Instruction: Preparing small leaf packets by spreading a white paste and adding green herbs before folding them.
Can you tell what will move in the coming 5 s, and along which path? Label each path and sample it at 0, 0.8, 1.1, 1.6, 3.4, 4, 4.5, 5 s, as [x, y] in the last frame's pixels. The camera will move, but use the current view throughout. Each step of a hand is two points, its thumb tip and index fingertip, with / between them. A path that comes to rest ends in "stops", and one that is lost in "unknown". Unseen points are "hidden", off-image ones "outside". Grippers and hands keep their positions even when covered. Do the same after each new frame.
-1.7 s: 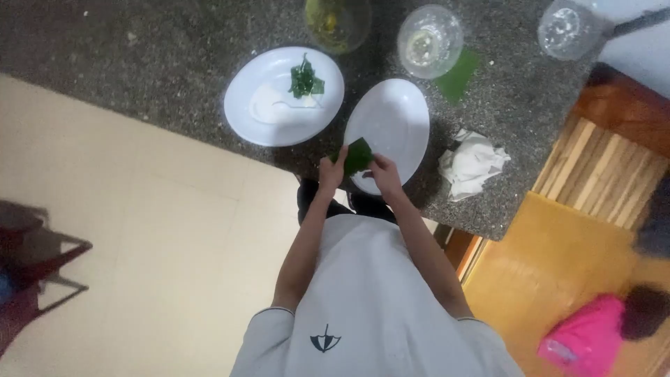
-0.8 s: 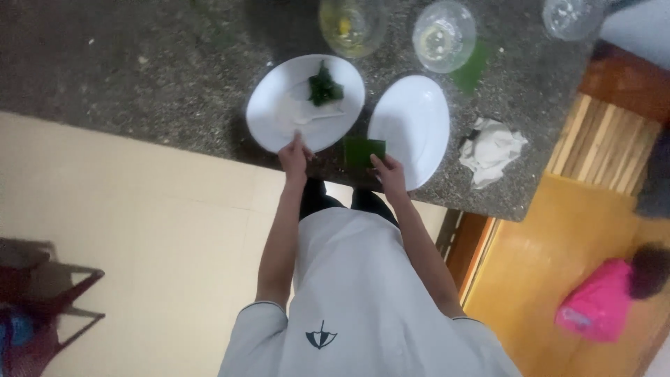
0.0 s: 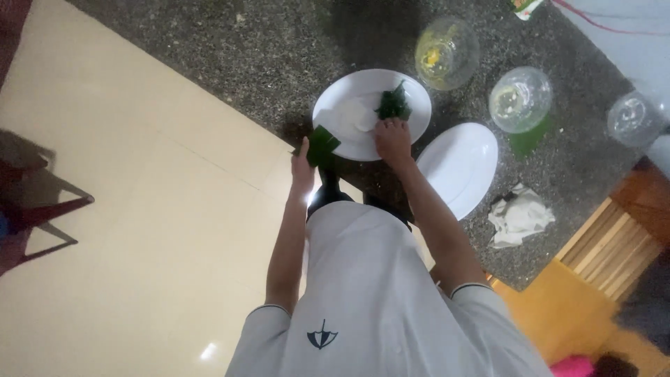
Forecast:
square green banana leaf: [320, 146] [323, 144] [316, 145] [312, 148] [343, 151] [385, 125] [377, 122] [371, 114]
small white plastic spoon: [371, 126] [375, 128] [366, 128] [366, 122] [507, 101] [474, 120] [390, 123] [377, 121]
left hand: [302, 139]/[304, 145] [316, 132]/[311, 139] [310, 132]/[313, 144] [310, 140]/[313, 152] [371, 155]/[347, 152] [371, 121]/[374, 120] [375, 105]/[383, 108] [363, 100]/[371, 106]
right hand: [378, 132]/[382, 129] [378, 135]/[380, 129] [368, 127]/[385, 150] [368, 123]/[376, 149] [513, 108]/[523, 102] [482, 126]/[477, 135] [393, 127]/[393, 138] [382, 122]/[382, 134]

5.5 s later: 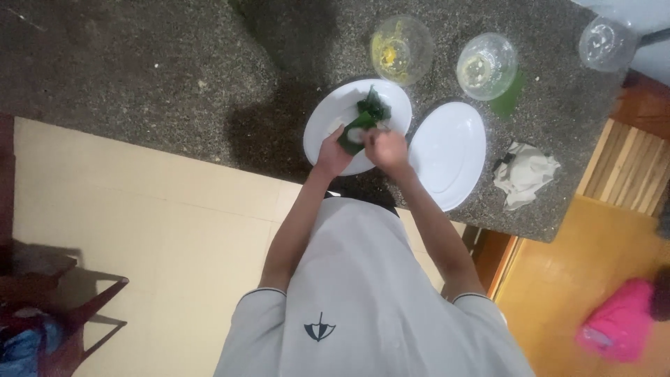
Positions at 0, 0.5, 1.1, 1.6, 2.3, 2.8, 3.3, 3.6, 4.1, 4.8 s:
square green banana leaf: [356, 134] [355, 137] [309, 151] [325, 160] [322, 160] [321, 159] [321, 161] [304, 152] [346, 146] [343, 149]
small white plastic spoon: [361, 135] [364, 131] [383, 131] [368, 144] [353, 145] [345, 147] [345, 146] [357, 147] [360, 144] [357, 138]
left hand: [346, 118]/[359, 119] [347, 123]/[357, 122] [295, 146]/[294, 146] [312, 153]/[311, 156] [309, 152]/[313, 152] [309, 151]/[313, 151] [308, 154]/[308, 153] [291, 144]/[293, 142] [334, 129]/[347, 133] [341, 140]/[345, 135]
right hand: [366, 134]/[373, 144] [368, 136]/[373, 139] [386, 139]/[388, 143] [374, 153]/[377, 158] [356, 148]/[363, 156] [349, 148]/[355, 156] [348, 146]/[349, 155] [364, 143]/[367, 153] [357, 143]/[374, 150] [359, 138]/[373, 140]

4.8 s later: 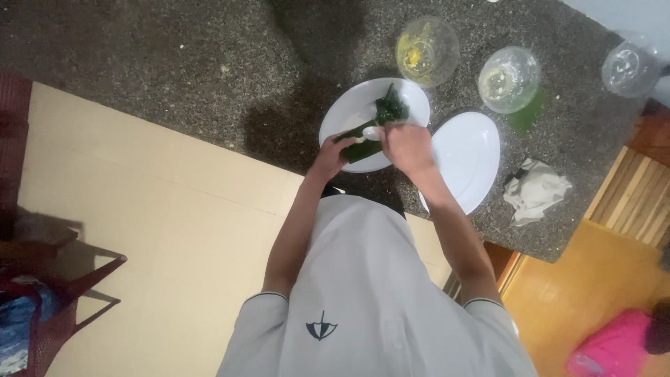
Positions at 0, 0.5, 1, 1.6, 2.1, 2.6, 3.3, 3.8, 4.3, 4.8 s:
square green banana leaf: [359, 143] [337, 143] [335, 157] [335, 157] [328, 157] [358, 139] [363, 139] [362, 140] [357, 145] [358, 144]
small white plastic spoon: [375, 133] [397, 128] [388, 144] [362, 147] [373, 142] [371, 139] [385, 131] [377, 128] [369, 135] [391, 124]
left hand: [358, 134]/[362, 130] [324, 133]/[328, 136] [325, 144]/[329, 148] [324, 144]/[328, 151] [318, 143]/[323, 143] [350, 123]/[358, 130] [367, 140]/[364, 125] [356, 123]/[363, 124] [348, 131]/[355, 132] [347, 131]/[353, 130]
right hand: [377, 134]/[390, 137] [399, 136]/[401, 140] [392, 148]/[396, 156] [368, 150]/[372, 158] [382, 140]/[384, 148] [375, 139]/[380, 141] [384, 133]/[394, 136] [384, 134]/[387, 134] [375, 136]/[379, 136] [396, 125]/[396, 133]

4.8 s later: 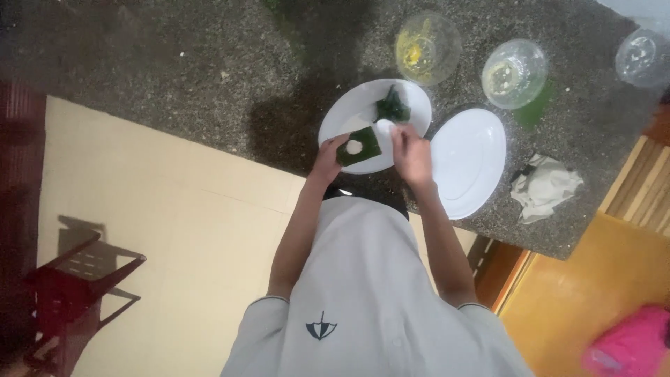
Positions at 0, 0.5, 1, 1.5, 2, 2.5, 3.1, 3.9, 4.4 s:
square green banana leaf: [357, 147] [331, 137] [323, 126] [320, 121] [329, 112] [394, 124] [377, 157] [380, 167] [389, 163]
small white plastic spoon: [387, 128] [430, 58] [423, 56] [418, 62] [428, 64] [408, 120] [390, 154] [397, 161] [399, 157]
left hand: [345, 134]/[352, 133] [316, 132]/[321, 129] [308, 120]/[314, 117] [303, 113]/[310, 112] [314, 105]/[323, 103] [387, 110]/[392, 110] [382, 151]/[381, 147] [391, 157]/[374, 144] [390, 145]/[391, 147]
right hand: [392, 129]/[393, 137] [445, 69]/[444, 76] [432, 54]/[435, 65] [429, 60]/[432, 66] [435, 65]/[436, 72] [417, 117]/[420, 122] [402, 154]/[408, 157] [403, 163]/[406, 165] [405, 154]/[409, 166]

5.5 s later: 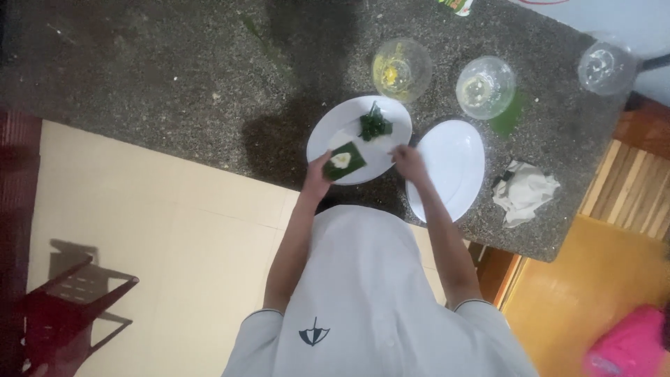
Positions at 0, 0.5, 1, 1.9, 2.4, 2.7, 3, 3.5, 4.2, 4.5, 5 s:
square green banana leaf: [343, 161] [340, 161] [355, 164] [360, 159] [354, 143] [357, 152] [355, 153] [348, 148] [338, 145] stops
left hand: [333, 148]/[341, 151] [323, 151]/[331, 149] [344, 153]/[347, 151] [347, 155]/[351, 148] [343, 146]/[346, 135] [349, 152]/[355, 151] [351, 155]/[352, 150] [349, 145]/[353, 143] [346, 133]/[350, 147] [348, 130]/[352, 144] [345, 136]/[349, 152]
right hand: [394, 151]/[392, 155] [368, 143]/[357, 142] [371, 152]/[369, 150] [377, 137]/[370, 133] [369, 140]/[370, 136] [368, 147]/[369, 140] [366, 148]/[369, 143] [363, 145]/[366, 142] [351, 150]/[349, 146] [341, 157]/[341, 149] [346, 154]/[347, 157]

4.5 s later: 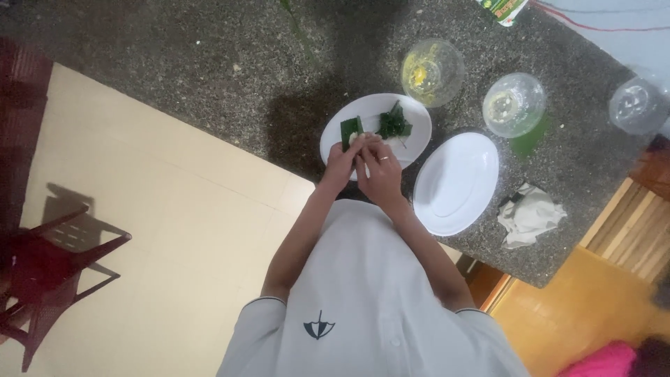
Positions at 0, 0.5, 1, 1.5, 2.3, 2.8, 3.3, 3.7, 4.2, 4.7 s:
square green banana leaf: [354, 137] [355, 141] [354, 148] [360, 149] [374, 161] [371, 163] [371, 161] [372, 160] [379, 157] [382, 161]
left hand: [371, 128]/[371, 142] [366, 134]/[367, 151] [375, 141]/[371, 156] [373, 148]/[367, 149] [365, 130]/[379, 155] [376, 155]/[378, 153] [378, 161]/[380, 151] [382, 164]/[379, 155] [381, 162]/[384, 153] [380, 160]/[389, 152]
right hand: [357, 154]/[359, 146] [363, 151]/[362, 154] [363, 159]/[364, 161] [370, 159]/[371, 161] [380, 152]/[379, 152] [386, 155]/[374, 150] [378, 151]/[377, 144] [382, 154]/[383, 146] [388, 155]/[386, 146] [393, 164]/[386, 161]

